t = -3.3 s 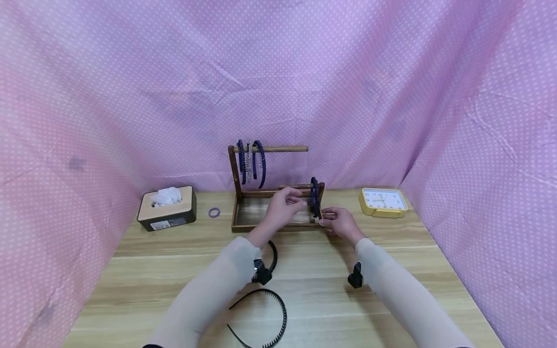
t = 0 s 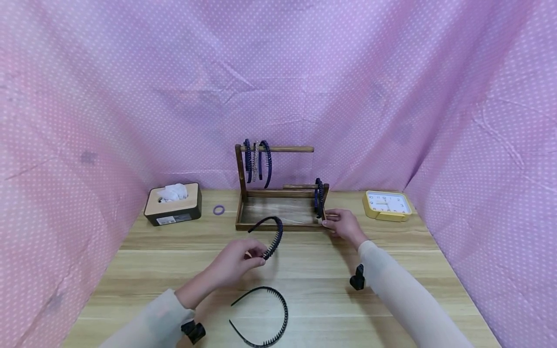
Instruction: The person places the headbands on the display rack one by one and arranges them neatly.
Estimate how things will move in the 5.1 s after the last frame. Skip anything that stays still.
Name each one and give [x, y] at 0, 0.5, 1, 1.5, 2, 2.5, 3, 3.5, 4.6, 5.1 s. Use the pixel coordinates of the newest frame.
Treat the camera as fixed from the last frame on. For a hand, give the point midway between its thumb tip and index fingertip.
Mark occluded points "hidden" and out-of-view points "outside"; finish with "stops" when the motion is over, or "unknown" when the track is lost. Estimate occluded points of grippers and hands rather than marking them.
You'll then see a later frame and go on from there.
dark navy toothed headband: [280, 230] [281, 203] [289, 191] [305, 192] [310, 193] stops
left hand: [264, 261] [271, 231] [283, 211] [303, 202] [310, 201] [313, 202] [310, 200] [289, 212] [268, 326] [273, 338]

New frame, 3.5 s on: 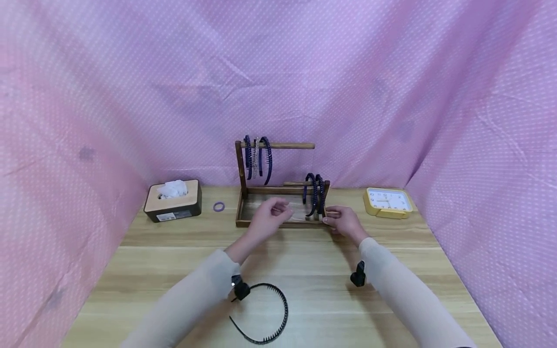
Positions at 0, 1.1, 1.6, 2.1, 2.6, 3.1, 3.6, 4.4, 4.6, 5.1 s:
black and purple toothed headband: [286, 309] [286, 309] [286, 308] [285, 308] [288, 300] [286, 284] [281, 247] [282, 195] [282, 187] [296, 186]
left hand: [289, 209] [268, 323] [273, 335] [275, 339] [273, 336] [271, 320] [268, 282] [277, 213] [278, 203] [294, 194]

